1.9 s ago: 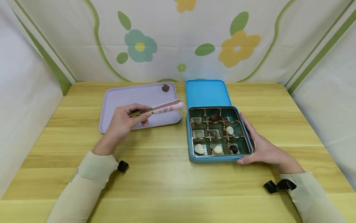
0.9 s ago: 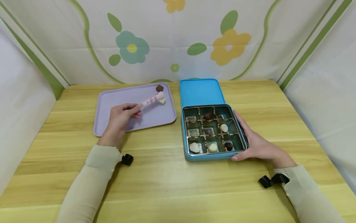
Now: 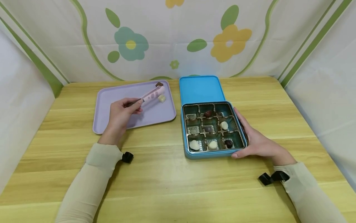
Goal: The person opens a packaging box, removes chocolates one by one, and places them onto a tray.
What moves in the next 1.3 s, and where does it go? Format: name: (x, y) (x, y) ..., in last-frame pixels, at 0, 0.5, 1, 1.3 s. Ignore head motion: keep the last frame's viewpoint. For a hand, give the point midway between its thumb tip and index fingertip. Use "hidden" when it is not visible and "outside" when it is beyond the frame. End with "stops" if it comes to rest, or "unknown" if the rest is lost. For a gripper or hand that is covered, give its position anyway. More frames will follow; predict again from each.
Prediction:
pink-tipped tongs: (147, 98) (159, 102) (173, 129) (177, 133)
left hand: (140, 100) (150, 105) (165, 130) (169, 135)

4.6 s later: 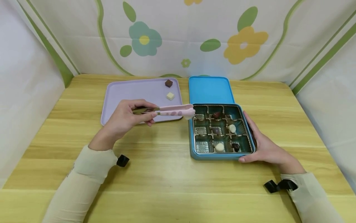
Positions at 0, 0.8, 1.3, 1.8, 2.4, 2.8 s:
pink-tipped tongs: (166, 111) (155, 110) (154, 109) (154, 106) (168, 98) (182, 102)
white heart-shaped chocolate: (188, 117) (174, 114) (172, 111) (172, 110) (172, 110) hidden
left hand: (156, 112) (148, 111) (146, 110) (146, 108) (161, 100) (176, 104)

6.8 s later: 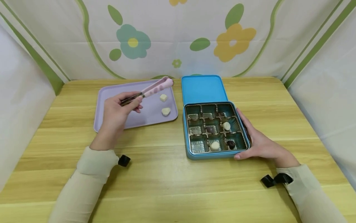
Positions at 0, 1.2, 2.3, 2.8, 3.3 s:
pink-tipped tongs: (149, 91) (125, 95) (123, 95) (122, 96) (120, 93)
left hand: (141, 95) (117, 99) (116, 98) (115, 98) (115, 94)

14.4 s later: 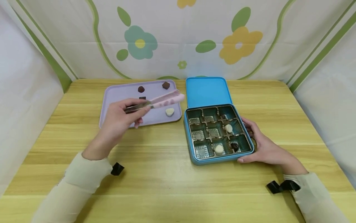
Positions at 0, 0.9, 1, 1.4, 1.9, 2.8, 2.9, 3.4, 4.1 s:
pink-tipped tongs: (157, 103) (207, 139) (207, 139) (208, 138) (207, 135) (213, 144) stops
left hand: (149, 106) (204, 142) (205, 142) (205, 141) (202, 140) (209, 145) (209, 146) (211, 149) (211, 145)

